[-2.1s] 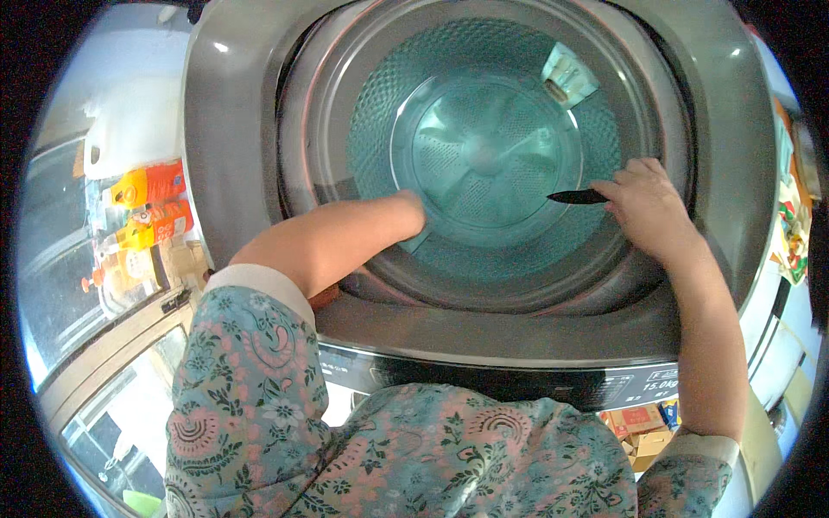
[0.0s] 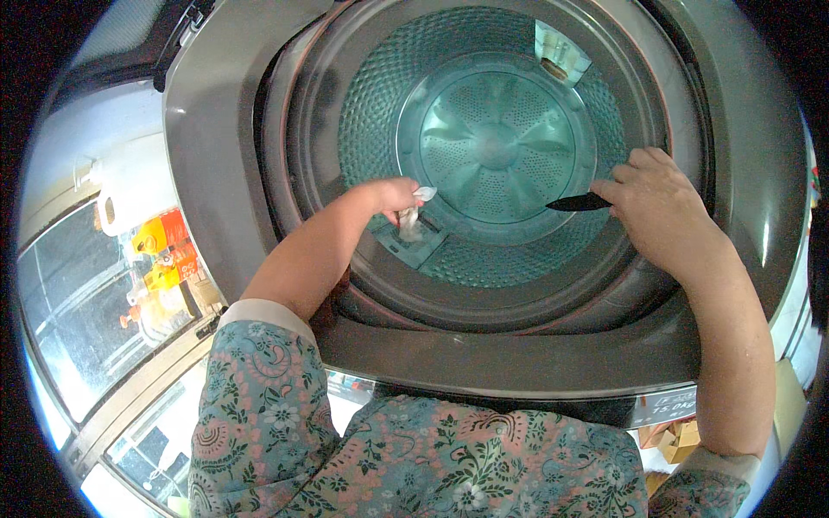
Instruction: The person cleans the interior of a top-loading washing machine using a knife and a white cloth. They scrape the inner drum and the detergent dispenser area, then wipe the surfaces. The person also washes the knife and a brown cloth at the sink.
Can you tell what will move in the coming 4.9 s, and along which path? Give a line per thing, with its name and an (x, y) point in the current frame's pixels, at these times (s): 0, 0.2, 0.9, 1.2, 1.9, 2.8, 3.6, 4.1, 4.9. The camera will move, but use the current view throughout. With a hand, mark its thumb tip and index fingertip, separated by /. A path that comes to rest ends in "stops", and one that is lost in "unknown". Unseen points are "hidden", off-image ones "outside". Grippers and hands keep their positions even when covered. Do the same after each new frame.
black-handled knife: (589, 202) (588, 203) (580, 175) (588, 167) (634, 162) hidden hidden hidden (462, 15)
white wipe: (416, 207) (400, 242) (445, 209) (470, 178) (524, 195) (495, 184) (588, 124) (507, 91) (501, 72)
left hand: (418, 207)/(418, 208) (396, 232)/(397, 230) (434, 218)/(427, 212) (465, 191)/(467, 181) (527, 215)/(505, 191) (510, 189)/(494, 181) (602, 126)/(580, 112) (517, 89)/(510, 92) (514, 76)/(511, 79)
right hand: (623, 207)/(609, 191) (628, 203)/(615, 200) (619, 191)/(609, 171) (626, 177)/(616, 158) (672, 170)/(657, 151) unknown

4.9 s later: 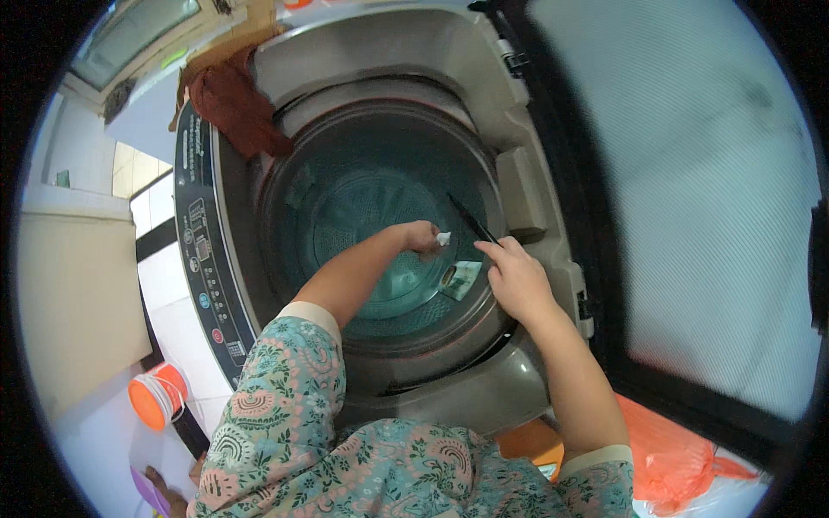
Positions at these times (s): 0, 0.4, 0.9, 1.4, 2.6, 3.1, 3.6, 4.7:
white wipe: (440, 240) (434, 266) (412, 265) (408, 252) (452, 278) (448, 281) (444, 273) hidden
left hand: (439, 250)/(436, 247) (432, 270)/(435, 269) (415, 275)/(408, 271) (408, 259)/(413, 252) (438, 288)/(450, 287) (440, 291)/(450, 288) (442, 280)/(446, 280) (451, 302)/(465, 287)
right hand: (496, 266)/(482, 247) (486, 257)/(473, 246) (494, 243)/(486, 233) (507, 254)/(490, 226) (499, 246)/(481, 230) (500, 245)/(474, 226) (501, 247)/(474, 228) (488, 241)/(468, 228)

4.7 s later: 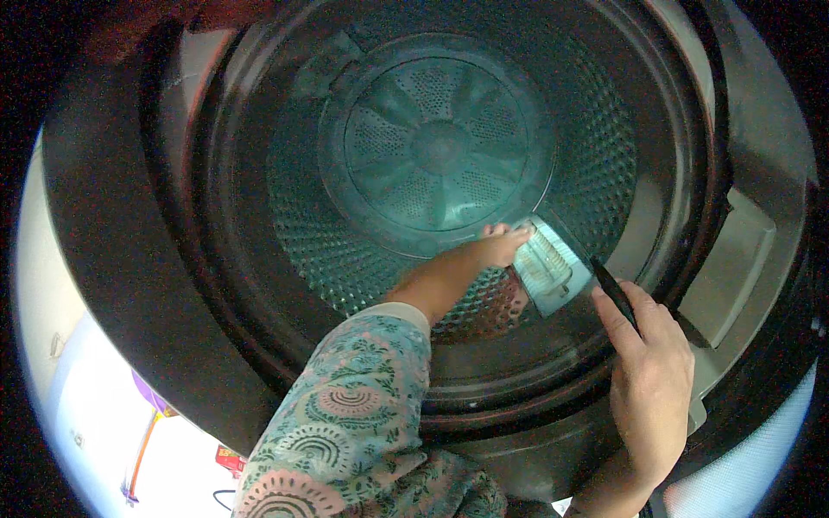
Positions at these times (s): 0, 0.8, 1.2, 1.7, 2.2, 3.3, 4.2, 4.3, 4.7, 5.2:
black-handled knife: (604, 276) (622, 273) (620, 274) (616, 288) (619, 298) (627, 291) (614, 283) (614, 283) (611, 282) (605, 282)
white wipe: hidden (507, 221) (521, 217) hidden hidden (517, 225) (484, 206) (486, 205) (488, 202) (483, 195)
left hand: (508, 252)/(529, 237) (504, 221)/(506, 221) (518, 220)/(522, 214) (509, 237)/(512, 226) (497, 234)/(491, 231) (505, 237)/(503, 234) (487, 209)/(492, 206) (485, 209)/(493, 204) (485, 203)/(496, 193) (488, 183)/(497, 189)
right hand: (635, 342)/(616, 295) (651, 349)/(629, 292) (646, 345)/(626, 293) (641, 353)/(626, 308) (637, 357)/(627, 315) (646, 354)/(633, 307) (640, 349)/(625, 306) (640, 350)/(625, 307) (638, 352)/(624, 307) (635, 353)/(618, 305)

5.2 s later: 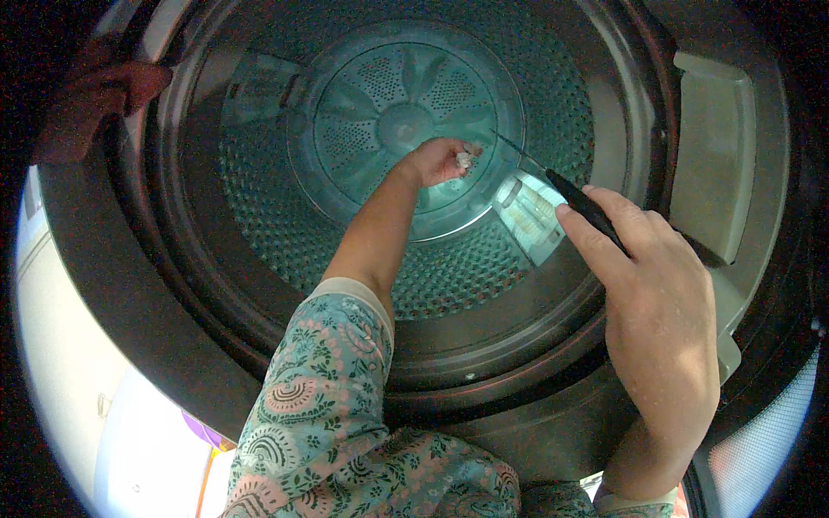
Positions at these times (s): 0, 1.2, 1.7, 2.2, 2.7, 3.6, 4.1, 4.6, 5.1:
black-handled knife: (565, 189) (568, 186) (582, 166) (569, 145) outside (81, 344) hidden hidden hidden
white wipe: (464, 159) hidden (416, 117) (320, 491) (233, 455) (94, 365) (45, 276) hidden hidden
left hand: (466, 146)/(478, 151) (471, 157)/(482, 146) (430, 91)/(449, 100) (307, 504)/(284, 483) (226, 452)/(220, 455) (90, 365)/(87, 354) (42, 275)/(42, 266) unknown
right hand: (629, 274)/(588, 213) (635, 264)/(593, 210) (636, 238)/(605, 190) (621, 192)/(579, 160) outside (87, 357)/(79, 340) unknown

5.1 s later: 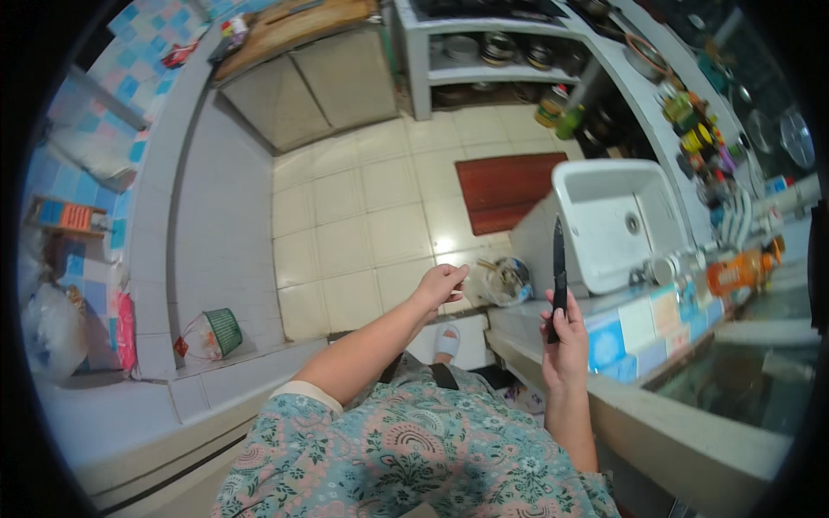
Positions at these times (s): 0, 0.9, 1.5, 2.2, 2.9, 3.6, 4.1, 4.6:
black-handled knife: (560, 278) (183, 234) (140, 297) (148, 309) (127, 303) (129, 303) (156, 315) (302, 502)
white wipe: hidden hidden hidden hidden hidden (128, 347) (165, 341) (331, 486)
left hand: (465, 270)/(464, 277) (146, 293)/(148, 291) (129, 339)/(131, 347) (134, 336)/(134, 340) (134, 334)/(136, 340) (122, 365)/(120, 353) (155, 355)/(159, 352) (349, 485)/(352, 484)
right hand: (557, 307)/(560, 287) (189, 248)/(196, 242) (144, 280)/(128, 292) (150, 289)/(137, 304) (134, 309)/(125, 305) (134, 303)/(124, 296) (162, 321)/(159, 338) (308, 487)/(308, 489)

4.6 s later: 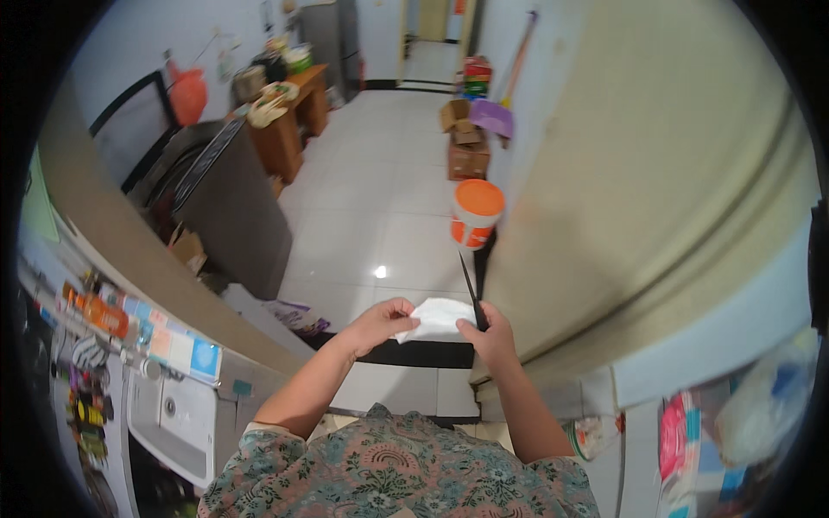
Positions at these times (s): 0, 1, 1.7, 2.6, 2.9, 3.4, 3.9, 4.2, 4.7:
black-handled knife: (474, 299) (331, 154) (273, 118) (221, 111) (199, 121) (173, 158) (172, 174) stops
white wipe: (437, 320) (307, 176) (215, 139) (205, 142) (206, 143) (204, 148) (199, 168) (212, 209) (222, 219)
left hand: (416, 322)/(416, 320) (304, 174)/(304, 175) (214, 138)/(212, 140) (208, 144)/(204, 143) (208, 144)/(204, 143) (207, 147)/(203, 149) (199, 167)/(195, 174) (211, 209)/(210, 216) (223, 219)/(222, 224)
right hand: (460, 320)/(467, 313) (334, 164)/(326, 161) (279, 117)/(276, 120) (229, 106)/(225, 108) (207, 116)/(204, 118) (174, 154)/(175, 158) (173, 167)/(174, 172) stops

